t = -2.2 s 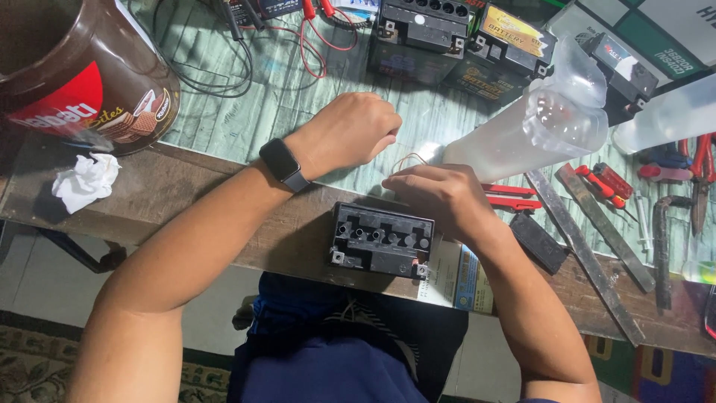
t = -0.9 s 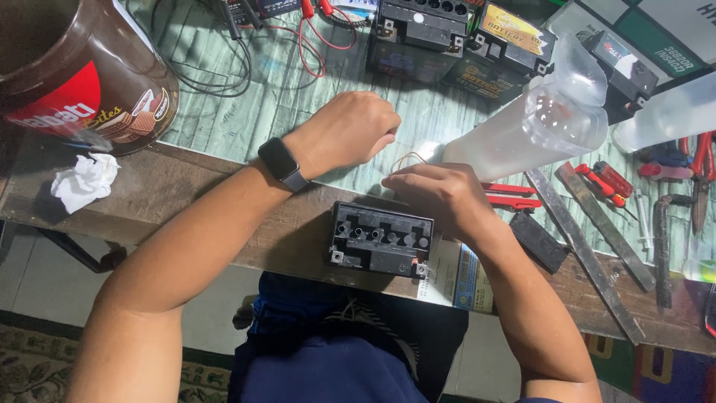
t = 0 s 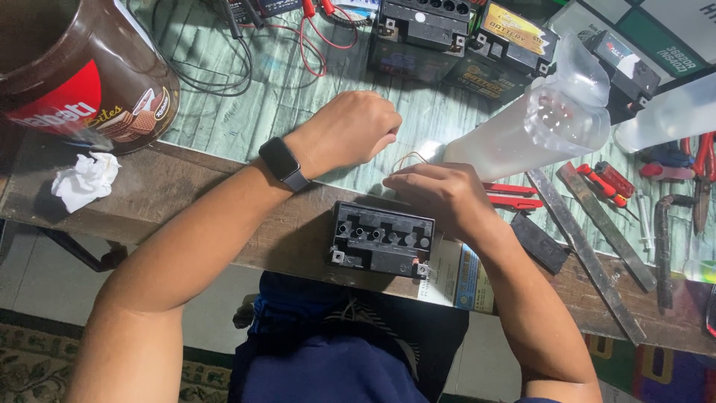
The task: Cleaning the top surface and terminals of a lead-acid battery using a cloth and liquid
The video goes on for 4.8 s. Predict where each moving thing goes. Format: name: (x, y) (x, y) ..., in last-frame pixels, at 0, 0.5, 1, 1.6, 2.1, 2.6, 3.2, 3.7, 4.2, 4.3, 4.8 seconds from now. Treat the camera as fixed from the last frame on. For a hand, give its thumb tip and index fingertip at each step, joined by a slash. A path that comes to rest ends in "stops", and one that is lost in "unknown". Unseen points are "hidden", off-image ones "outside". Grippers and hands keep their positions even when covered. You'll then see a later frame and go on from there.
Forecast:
small crumpled white tissue: hidden hidden hidden hidden (401, 95) (327, 118) (149, 158) (148, 166) stops
left hand: (393, 138)/(380, 138) (392, 138)/(380, 138) (391, 138)/(380, 137) (391, 128)/(395, 136) (409, 118)/(405, 134) (332, 135)/(336, 162) (155, 178)/(176, 178) (298, 150)/(303, 154) (320, 123)/(318, 141) (323, 115)/(321, 132) (342, 90)/(341, 94)
right hand: (396, 185)/(387, 188) (396, 186)/(386, 187) (397, 186)/(386, 186) (425, 162)/(409, 159) (435, 157)/(421, 160) (427, 161)/(422, 164) (426, 152)/(419, 165) (426, 160)/(413, 162) (420, 166)/(410, 167) stops

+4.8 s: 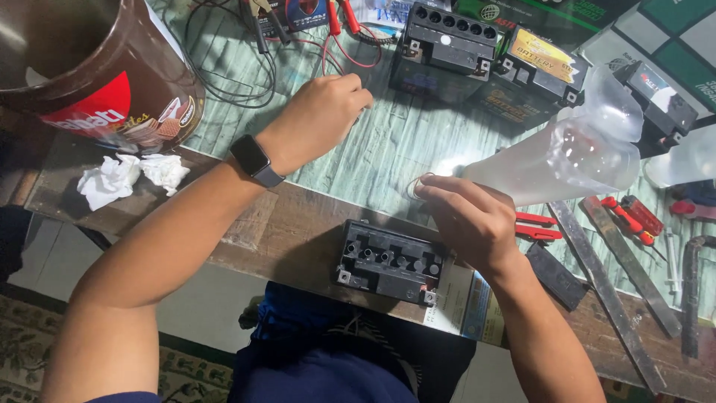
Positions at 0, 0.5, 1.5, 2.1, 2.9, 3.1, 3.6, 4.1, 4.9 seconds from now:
left hand: (357, 106)/(356, 110) (361, 132)/(362, 129) (409, 189)/(422, 180) (407, 181)/(418, 172) stops
right hand: (431, 189)/(418, 186) (428, 188)/(418, 184) (411, 197)/(410, 184) (426, 187)/(419, 176) (433, 181)/(421, 172) (431, 183)/(421, 173) (431, 179)/(422, 181) (428, 184)/(422, 190) (421, 189)/(415, 201)

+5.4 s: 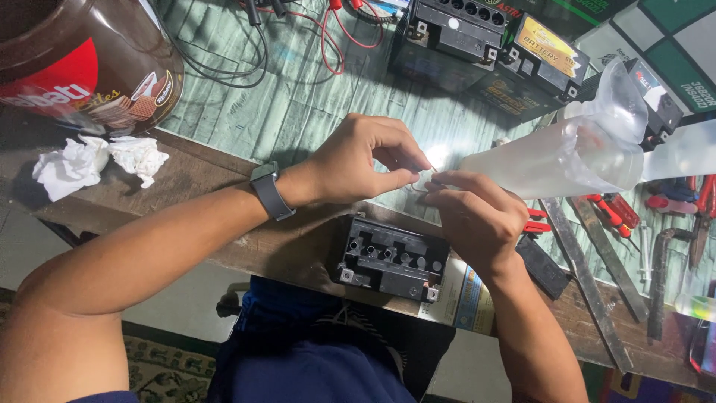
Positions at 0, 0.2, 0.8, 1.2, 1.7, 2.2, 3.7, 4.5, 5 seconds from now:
small black rubber battery cap: hidden (435, 176) hidden hidden hidden hidden (393, 257) stops
left hand: (416, 173)/(427, 167) (415, 173)/(427, 167) (396, 147)/(406, 151) (395, 145)/(406, 149) (394, 143)/(407, 146) (394, 138)/(403, 145) (416, 172)/(424, 171) (399, 151)/(418, 155) (397, 152)/(418, 157)
right hand: (431, 181)/(426, 200) (431, 179)/(424, 190) (445, 169)/(444, 172) (397, 254)/(386, 253) (401, 258)/(392, 256) (400, 262)/(375, 258) (423, 174)/(428, 158) (391, 233)/(402, 230) (371, 276)/(357, 270)

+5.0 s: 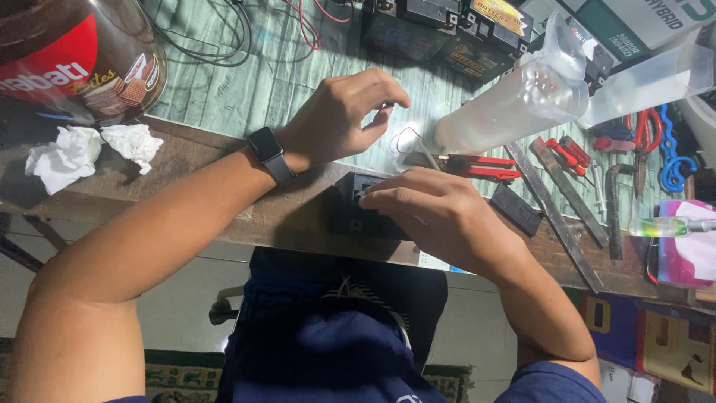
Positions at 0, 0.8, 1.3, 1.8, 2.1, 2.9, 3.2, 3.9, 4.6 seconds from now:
small black rubber battery cap: (362, 197) (373, 196) (379, 196) stops
small black rubber battery cap: (386, 105) (386, 104) (387, 92) (361, 168) (345, 215) hidden hidden (350, 214) (365, 205)
left hand: (382, 107)/(402, 106) (382, 104)/(400, 107) (392, 94)/(409, 88) (397, 123)/(394, 121) (376, 196)/(377, 180) (370, 196)/(374, 180) (348, 200)/(371, 185) (340, 169)/(363, 184) (107, 110)/(82, 100)
right hand: (379, 208)/(367, 204) (373, 203)/(379, 192) (392, 247)/(402, 205) (461, 214)/(469, 202) (467, 214)/(474, 203) (468, 217)/(472, 210) (468, 218)/(471, 209) (466, 213)/(468, 209) (475, 213)/(474, 209)

